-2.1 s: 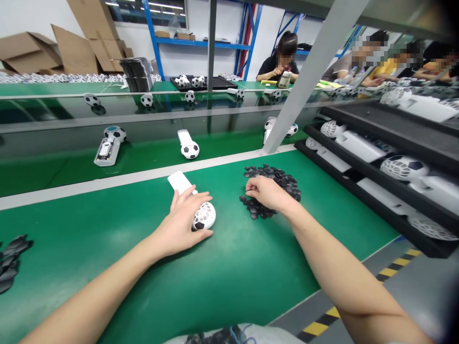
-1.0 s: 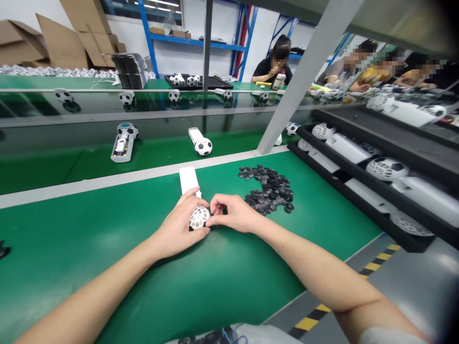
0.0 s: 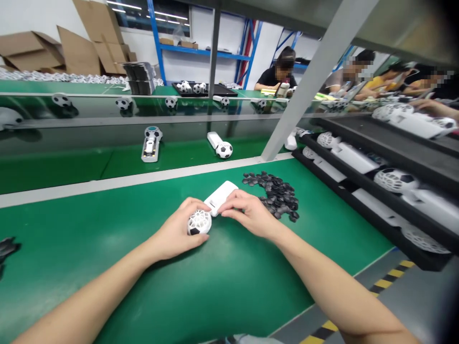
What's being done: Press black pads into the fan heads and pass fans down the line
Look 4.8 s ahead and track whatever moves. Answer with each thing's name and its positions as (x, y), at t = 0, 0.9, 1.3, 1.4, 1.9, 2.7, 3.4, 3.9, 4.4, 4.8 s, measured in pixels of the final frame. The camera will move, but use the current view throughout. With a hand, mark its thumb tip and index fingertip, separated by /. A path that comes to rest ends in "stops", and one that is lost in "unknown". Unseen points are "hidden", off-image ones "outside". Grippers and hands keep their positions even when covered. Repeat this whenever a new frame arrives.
white soccer-ball handheld fan: (211, 210) (211, 212) (212, 212) (212, 212) (209, 209) (140, 151) (167, 148) stops
white soccer-ball handheld fan: hidden hidden hidden hidden hidden outside outside outside outside (161, 207)
small black pad: (219, 213) (212, 220) (213, 225) (212, 226) (206, 223) hidden hidden hidden hidden hidden
left hand: (204, 234)/(211, 212) (201, 237)/(212, 216) (201, 236)/(212, 215) (202, 236)/(212, 216) (201, 223)/(205, 209) (137, 162)/(118, 148) (138, 160)/(125, 150) (37, 148)/outside (32, 156)/(11, 167) (159, 216)/(161, 197)
right hand: (222, 213)/(218, 213) (220, 225)/(213, 223) (217, 229)/(216, 231) (215, 229)/(214, 231) (208, 221)/(216, 218) (104, 269)/(110, 221) (63, 254)/(74, 248) unknown

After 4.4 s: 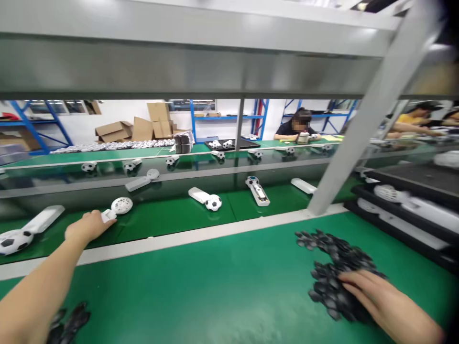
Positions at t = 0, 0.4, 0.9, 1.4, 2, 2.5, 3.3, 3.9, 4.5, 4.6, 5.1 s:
white soccer-ball handheld fan: (111, 212) (250, 286) (306, 314) (291, 314) (294, 316) (290, 311) (286, 312) (298, 313) (291, 300) (290, 298) (281, 295)
small black pad: hidden hidden (330, 281) (306, 304) (296, 319) (296, 318) (298, 318) (292, 317) (269, 305) stops
small black pad: hidden hidden hidden hidden hidden hidden hidden hidden hidden (307, 270) (293, 298)
left hand: (119, 213)/(103, 222) (224, 288)/(218, 260) (303, 315)/(280, 265) (293, 326)/(277, 264) (302, 328)/(284, 274) (304, 334)/(278, 270) (294, 336)/(275, 269) (298, 322)/(282, 278) (257, 293)/(276, 266) (255, 292)/(278, 267) (295, 310)/(274, 271)
right hand: (343, 285)/(338, 281) (332, 277)/(327, 275) (332, 282)/(331, 281) (318, 311)/(305, 312) (300, 324)/(287, 284) (303, 324)/(295, 316) (305, 322)/(301, 323) (295, 317)/(294, 293) (314, 263)/(304, 259) (310, 272)/(303, 268) (292, 303)/(288, 286)

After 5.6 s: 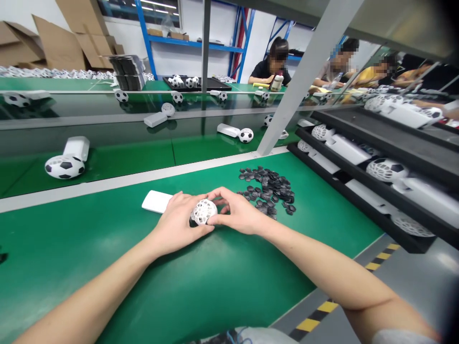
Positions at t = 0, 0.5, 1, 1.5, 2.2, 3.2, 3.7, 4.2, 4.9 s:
white soccer-ball handheld fan: (194, 210) (191, 209) (197, 205) (199, 203) (203, 200) (195, 192) (201, 197) stops
small black pad: (210, 220) (207, 225) (199, 230) (196, 227) hidden hidden hidden hidden hidden
small black pad: hidden hidden (241, 191) (213, 222) (214, 220) (196, 214) (188, 217) stops
small black pad: hidden hidden hidden hidden hidden hidden (235, 211) (207, 211) (202, 213)
left hand: (214, 227)/(212, 200) (210, 232)/(212, 202) (202, 233)/(216, 203) (216, 231)/(219, 212) (216, 225)/(220, 212) (201, 218)/(201, 197) (193, 223)/(200, 196) (197, 224)/(201, 199) (201, 218)/(201, 202)
right hand: (209, 222)/(209, 202) (237, 187)/(236, 189) (243, 192)/(236, 193) (214, 225)/(214, 225) (213, 222)/(217, 218) (248, 190)/(248, 189) (236, 208)/(232, 206) (209, 214)/(207, 214) (202, 215)/(205, 211)

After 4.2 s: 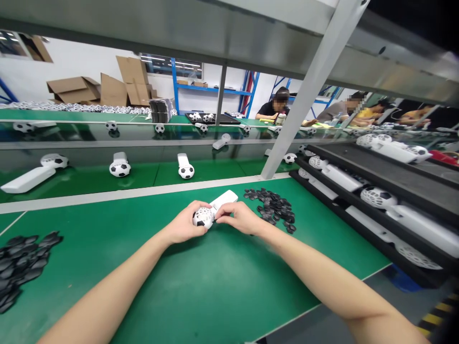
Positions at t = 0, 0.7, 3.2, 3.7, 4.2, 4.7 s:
white soccer-ball handheld fan: (212, 210) (210, 211) (180, 160) stops
white soccer-ball fan with open back: hidden hidden (213, 140) (146, 248) (199, 232) (205, 232)
left hand: (207, 229)/(211, 209) (210, 224)/(211, 211) (205, 224)/(194, 203) (184, 247)/(173, 224) (210, 241)/(203, 219) (219, 240)/(212, 211)
right hand: (217, 221)/(216, 222) (211, 222)/(214, 220) (224, 140)/(222, 140) (247, 266)/(237, 260) (234, 228)/(232, 226) (231, 226)/(228, 227)

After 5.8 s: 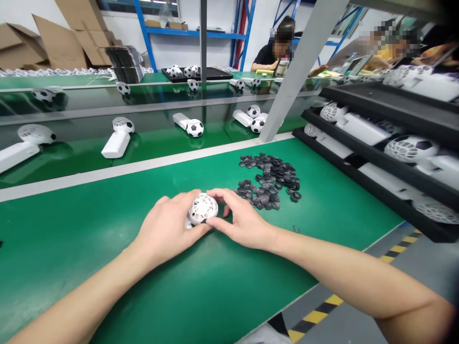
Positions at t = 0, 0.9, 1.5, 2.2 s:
small black pad: (205, 221) (197, 223) (196, 224) (198, 227)
small black pad: hidden (228, 193) (215, 221) (218, 228)
left hand: (211, 220)/(204, 196) (187, 217)/(211, 194) (218, 225)/(211, 200) (223, 237)/(216, 200)
right hand: (210, 220)/(205, 197) (230, 194)/(227, 197) (216, 224)/(219, 212) (230, 187)/(233, 183)

